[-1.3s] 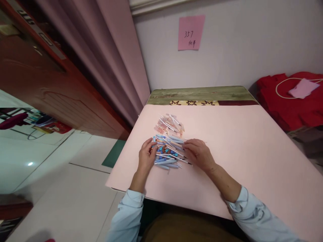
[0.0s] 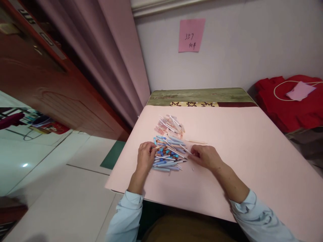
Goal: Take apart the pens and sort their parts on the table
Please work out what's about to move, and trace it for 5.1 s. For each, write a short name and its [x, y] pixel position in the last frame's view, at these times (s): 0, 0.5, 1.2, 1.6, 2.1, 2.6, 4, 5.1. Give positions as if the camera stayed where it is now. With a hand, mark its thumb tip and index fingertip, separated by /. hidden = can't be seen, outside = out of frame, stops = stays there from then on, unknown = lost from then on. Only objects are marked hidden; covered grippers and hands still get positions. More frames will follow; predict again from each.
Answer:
orange patterned pen top section: [155, 147] [142, 143] [155, 142] [181, 149] [184, 150] [198, 139] [202, 135] [203, 128]
left hand: [156, 148]/[157, 148] [142, 144]/[141, 143] [158, 143]/[154, 141] [184, 151]/[181, 148] [183, 148]/[180, 147] [181, 167]/[182, 168] [192, 137]/[187, 134] [199, 130]/[194, 130]
right hand: [191, 155]/[195, 155] [191, 156]/[192, 156] [182, 168]/[183, 167] [187, 151]/[185, 146] [184, 155]/[182, 154] [196, 142]/[195, 140] [205, 134]/[205, 132] [208, 127]/[206, 126]

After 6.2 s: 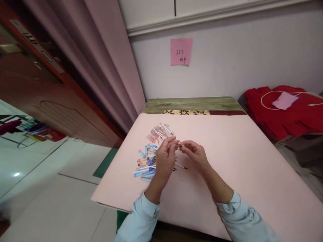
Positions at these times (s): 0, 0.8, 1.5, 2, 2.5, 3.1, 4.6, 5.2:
orange patterned pen top section: [180, 144] [178, 145] [180, 145] [183, 144] [183, 147] [180, 148] [179, 151] [180, 151]
left hand: [175, 144]/[176, 138] [178, 146]/[175, 142] [176, 145]/[174, 146] [172, 170]/[174, 171] [177, 158]/[175, 154] [182, 152]/[177, 150] [177, 151]/[180, 151] [178, 152]/[178, 151]
right hand: [182, 148]/[180, 145] [180, 151]/[178, 147] [186, 145]/[184, 144] [188, 142]/[186, 142] [186, 144]/[186, 142] [184, 145]/[183, 143] [182, 152]/[184, 145] [181, 151]/[186, 145]

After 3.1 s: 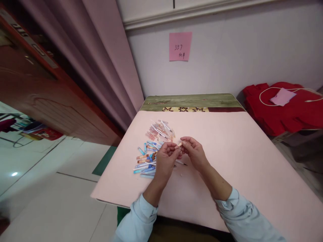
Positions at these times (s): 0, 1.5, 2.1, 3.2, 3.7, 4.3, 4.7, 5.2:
peach pen barrel: hidden hidden hidden hidden [183, 145] [187, 138] [194, 135] [195, 135]
orange patterned pen top section: [179, 145] [179, 148] [179, 147] [168, 144] [165, 147] [172, 137] [176, 135] [171, 135]
left hand: [181, 148]/[176, 146] [177, 147]/[179, 148] [177, 149]/[177, 148] [172, 146]/[170, 142] [165, 144]/[165, 145] [173, 134]/[171, 137] [177, 136]/[175, 135] [174, 136]/[173, 136]
right hand: [184, 142]/[182, 140] [181, 148]/[183, 141] [181, 147]/[185, 142] [181, 144]/[178, 144] [189, 147]/[189, 148] [190, 138]/[193, 138] [195, 134]/[195, 135] [197, 133]/[194, 134]

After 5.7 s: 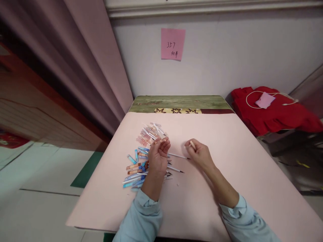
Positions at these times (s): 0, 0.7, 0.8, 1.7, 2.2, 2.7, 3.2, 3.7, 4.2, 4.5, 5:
peach pen barrel: [193, 145] [188, 155] [187, 156] [191, 149] [196, 137] [190, 142] [189, 142] [185, 146] [182, 143] [184, 148] [183, 147]
orange patterned pen top section: [160, 141] [168, 144] [168, 143] [167, 144] [154, 142] [154, 142] [154, 142] [156, 142] [162, 141] [161, 142] [164, 143]
white ink refill: [179, 157] [182, 153] [182, 152] [178, 147] [171, 142] [171, 141] [171, 141] [171, 143] hidden hidden hidden
left hand: [163, 141]/[162, 140] [171, 142]/[171, 142] [173, 143]/[172, 142] [174, 143]/[172, 144] [162, 140]/[160, 141] [161, 139]/[159, 140] [161, 140]/[160, 140] [165, 140]/[162, 141] [168, 141]/[166, 140] [167, 140]/[166, 141] [172, 142]/[170, 143]
right hand: [188, 148]/[187, 149] [188, 156]/[190, 160] [188, 157]/[189, 160] [183, 148]/[184, 150] [197, 138]/[195, 140] [193, 140]/[194, 142] [191, 142]/[192, 143] [184, 146]/[187, 146] [184, 146]/[184, 146] [182, 149]/[182, 149] [182, 149]/[183, 147]

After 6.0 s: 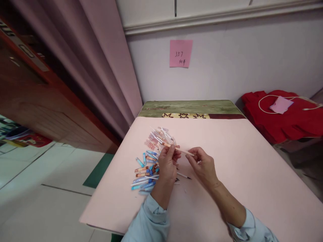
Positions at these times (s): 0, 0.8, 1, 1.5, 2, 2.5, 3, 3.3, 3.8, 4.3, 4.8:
peach pen barrel: [186, 152] [186, 153] [187, 153] [185, 153] [186, 153] [184, 155] [183, 154] [184, 153] [184, 154] [186, 151] [195, 143]
orange patterned pen top section: [169, 146] [171, 145] [170, 146] [171, 145] [172, 145] [173, 144] [172, 144] [170, 144] [171, 146] [179, 143] [193, 130]
left hand: [175, 145]/[174, 146] [177, 145]/[179, 147] [176, 145]/[179, 146] [177, 145]/[178, 147] [179, 146]/[180, 148] [179, 147]/[182, 149] [177, 146]/[176, 151] [176, 145]/[176, 149] [178, 146]/[177, 152] [185, 148]/[180, 147] [152, 150]/[149, 148]
right hand: [188, 155]/[189, 155] [191, 153]/[189, 160] [186, 155]/[189, 153] [186, 155]/[186, 158] [187, 155]/[187, 154] [187, 154]/[183, 162] [184, 157]/[185, 157] [185, 156]/[186, 154] [186, 155]/[185, 156] [188, 153]/[186, 153] [195, 149]/[194, 149]

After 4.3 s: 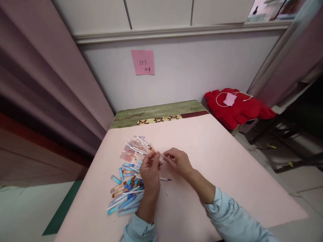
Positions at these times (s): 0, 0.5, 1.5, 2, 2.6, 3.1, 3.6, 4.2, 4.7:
peach pen barrel: [164, 156] [170, 147] [169, 150] [167, 149] [168, 151] [167, 153] [160, 162] [157, 159] [205, 131]
orange patterned pen top section: [154, 151] [166, 135] [161, 140] [159, 142] [157, 151] [155, 153] [148, 158] [149, 152] [200, 123]
small brown pen topper: hidden hidden hidden hidden [146, 151] [146, 152] [140, 156] [143, 147] [197, 118]
left hand: [159, 154]/[156, 154] [125, 165]/[123, 163] [134, 181]/[135, 183] [131, 176]/[131, 179] [143, 153]/[143, 150] [143, 155]/[143, 151] [139, 155]/[137, 153] [145, 157]/[136, 150] [184, 205]/[189, 204]
right hand: [165, 158]/[164, 158] [170, 152]/[171, 152] [171, 152]/[171, 152] [171, 152]/[171, 152] [173, 151]/[172, 153] [172, 153]/[170, 155] [163, 166]/[161, 163] [161, 164]/[163, 164] [207, 136]/[209, 136]

